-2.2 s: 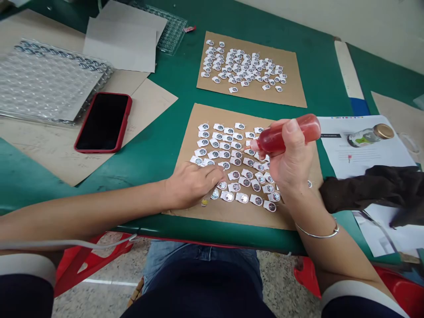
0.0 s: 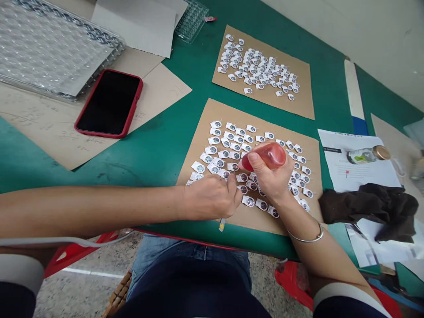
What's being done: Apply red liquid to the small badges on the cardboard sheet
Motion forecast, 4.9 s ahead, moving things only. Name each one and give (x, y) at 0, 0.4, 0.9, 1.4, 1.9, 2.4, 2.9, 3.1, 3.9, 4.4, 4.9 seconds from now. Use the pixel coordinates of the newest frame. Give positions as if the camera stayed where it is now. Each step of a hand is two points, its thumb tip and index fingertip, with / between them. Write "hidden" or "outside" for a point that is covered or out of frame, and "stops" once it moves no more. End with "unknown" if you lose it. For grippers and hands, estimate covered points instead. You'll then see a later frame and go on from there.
red squeeze bottle: (264, 158) (264, 158) (264, 155) (266, 153) (268, 156) (291, 153) (281, 172) (279, 171) (275, 171) stops
thin metal tool with yellow end: (225, 214) (225, 214) (224, 213) (224, 208) (223, 207) (221, 200) (220, 195) (220, 196) (219, 190) (217, 170) (216, 167)
left hand: (230, 192)/(230, 188) (231, 192)/(231, 189) (230, 191)/(230, 189) (230, 189)/(228, 189) (230, 189)/(227, 189) (226, 182)/(226, 185) (223, 181)/(225, 184) (224, 180)/(225, 184) (223, 180)/(223, 182) (229, 172)/(228, 174) (229, 170)/(227, 171)
right hand: (247, 156)/(252, 153) (247, 155)/(252, 153) (248, 152)/(252, 150) (250, 150)/(256, 149) (248, 154)/(257, 153) (273, 148)/(276, 145) (269, 169)/(274, 160) (267, 166)/(271, 160) (262, 167)/(266, 161) stops

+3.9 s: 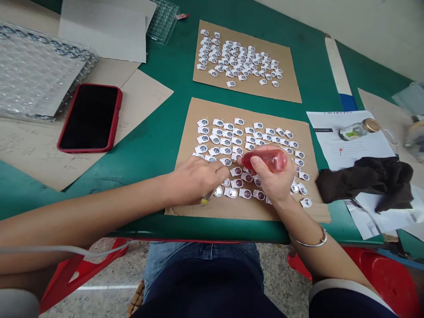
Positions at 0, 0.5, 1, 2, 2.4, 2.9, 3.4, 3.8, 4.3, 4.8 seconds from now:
red squeeze bottle: (264, 161) (264, 164) (264, 163) (260, 165) (260, 166) (264, 164) (290, 150) (275, 155) (259, 159) (246, 160)
thin metal tool with yellow end: (213, 188) (209, 169) (207, 166) (204, 151) (203, 150) (203, 149) (193, 182) (198, 197) (199, 207) (204, 220)
left hand: (215, 177)/(217, 179) (220, 169)/(220, 170) (220, 167)/(219, 168) (220, 161)/(218, 162) (220, 161)/(218, 162) (221, 161)/(218, 161) (213, 177)/(213, 177) (212, 189)/(213, 185) (208, 193)/(209, 194) (213, 199)/(215, 193)
right hand: (251, 158)/(255, 152) (251, 161)/(255, 155) (251, 160)/(254, 155) (247, 163)/(250, 157) (247, 163)/(249, 157) (255, 159)/(257, 154) (298, 134)/(281, 140) (276, 145)/(267, 147) (252, 153)/(251, 152) (231, 160)/(237, 155)

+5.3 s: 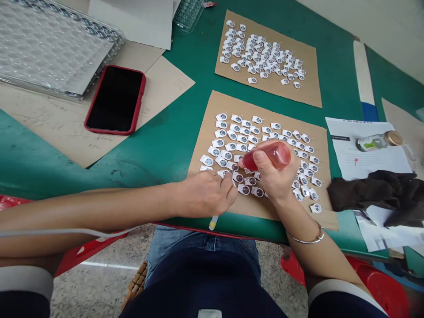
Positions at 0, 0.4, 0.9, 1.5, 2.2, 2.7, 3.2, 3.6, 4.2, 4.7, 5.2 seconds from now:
red squeeze bottle: (266, 156) (268, 155) (271, 155) (272, 158) (273, 159) (306, 160) (278, 162) (276, 161) stops
thin metal tool with yellow end: (217, 211) (217, 210) (217, 208) (216, 209) (216, 208) (213, 183) (211, 179) (211, 179) (212, 176) (211, 174) (210, 171)
left hand: (227, 192)/(229, 187) (226, 190)/(227, 186) (226, 188)/(226, 185) (227, 188)/(227, 185) (226, 188)/(228, 184) (226, 177)/(225, 179) (228, 176)/(228, 176) stops
right hand: (252, 154)/(257, 150) (253, 151)/(258, 149) (255, 150)/(262, 149) (254, 153)/(262, 153) (255, 155)/(263, 154) (299, 156)/(298, 146) (265, 157)/(268, 155) (263, 157)/(266, 154) (262, 159)/(264, 157) stops

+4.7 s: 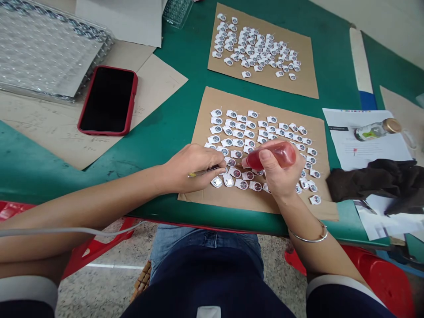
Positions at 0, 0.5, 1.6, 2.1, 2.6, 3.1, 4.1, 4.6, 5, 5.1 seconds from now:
red squeeze bottle: (270, 156) (270, 157) (266, 158) (265, 157) (284, 152) (304, 151) (289, 166) (270, 167) (263, 168) (262, 169)
thin metal tool with yellow end: (207, 170) (206, 168) (205, 159) (203, 152) (204, 153) (199, 203) (206, 220) (205, 223) hidden hidden
left hand: (223, 170)/(222, 172) (223, 169)/(222, 170) (222, 165)/(223, 166) (224, 164)/(222, 162) (224, 164)/(222, 161) (220, 200)/(220, 200) (216, 202)/(219, 206) (217, 204)/(220, 206) unknown
right hand: (258, 151)/(260, 150) (258, 152)/(260, 151) (254, 153)/(257, 151) (252, 155)/(255, 150) (284, 144)/(275, 145) (310, 142)/(293, 136) (291, 160)/(280, 154) (258, 166)/(258, 160) (250, 167)/(253, 161) (248, 168)/(251, 161)

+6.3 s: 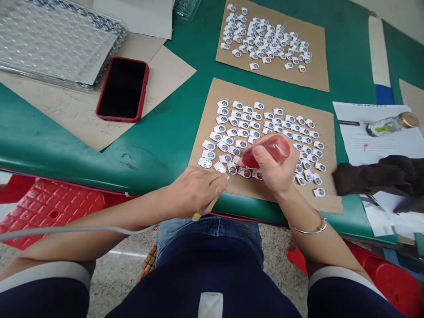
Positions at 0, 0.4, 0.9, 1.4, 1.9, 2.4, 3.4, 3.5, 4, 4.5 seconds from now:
red squeeze bottle: (266, 153) (267, 152) (270, 152) (270, 155) (269, 157) (272, 161) (265, 162) stops
thin metal tool with yellow end: (208, 202) (208, 202) (210, 185) (217, 151) (213, 146) (211, 143) stops
left hand: (220, 188)/(219, 192) (219, 188)/(219, 191) (225, 180)/(222, 183) (232, 166)/(230, 169) (230, 166)/(227, 166) (229, 165)/(226, 163) stops
right hand: (252, 149)/(255, 146) (254, 149)/(256, 145) (253, 150)/(259, 148) (252, 153)/(258, 150) (250, 155)/(257, 151) (256, 160)/(260, 155) (247, 162)/(253, 156) stops

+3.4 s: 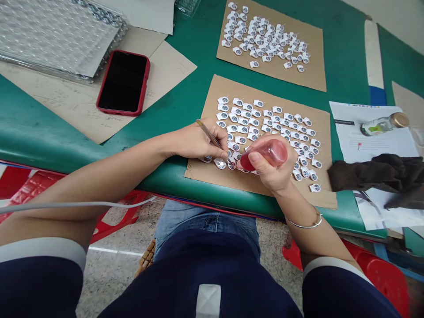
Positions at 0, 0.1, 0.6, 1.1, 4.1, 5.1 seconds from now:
red squeeze bottle: (264, 155) (264, 155) (263, 155) (262, 155) (330, 143) (290, 128)
thin metal tool with yellow end: (212, 137) (212, 137) (212, 136) (211, 137) hidden (197, 191)
right hand: (247, 155)/(253, 149) (247, 155)/(253, 150) (248, 155)/(253, 149) (246, 154)/(251, 150) (362, 131)/(324, 126) (314, 107)/(283, 115)

